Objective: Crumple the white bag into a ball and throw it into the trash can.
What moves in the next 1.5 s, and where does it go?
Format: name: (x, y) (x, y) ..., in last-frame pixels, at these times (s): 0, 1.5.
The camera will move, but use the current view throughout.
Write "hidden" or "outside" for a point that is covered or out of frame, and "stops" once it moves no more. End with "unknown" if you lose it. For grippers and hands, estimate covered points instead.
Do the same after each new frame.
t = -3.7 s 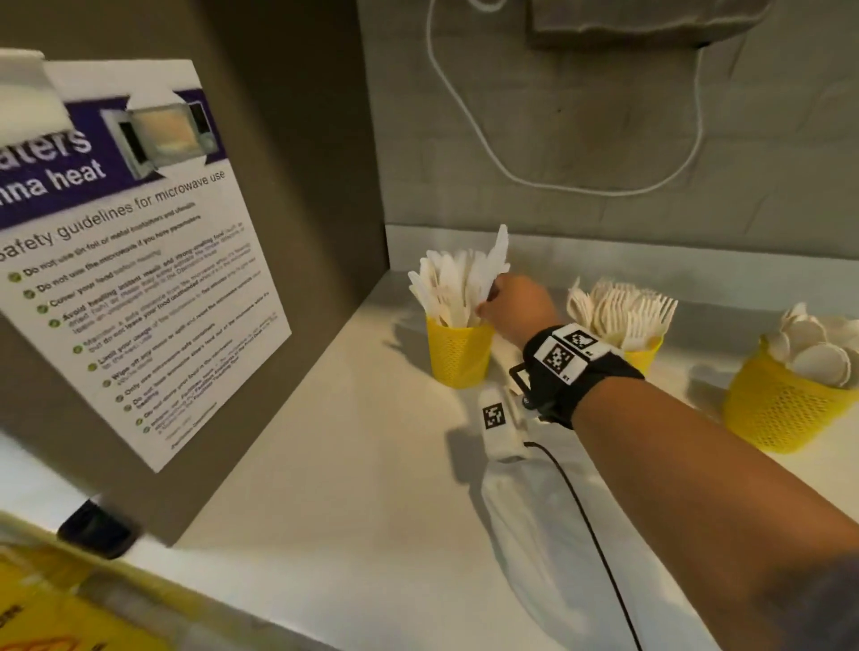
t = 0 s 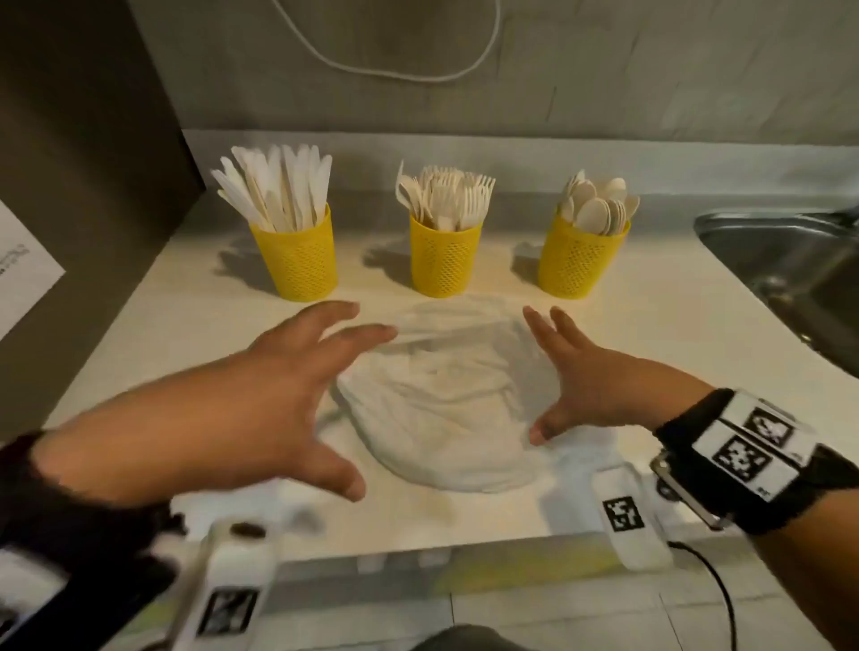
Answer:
white plastic bag: (446, 396) (542, 352)

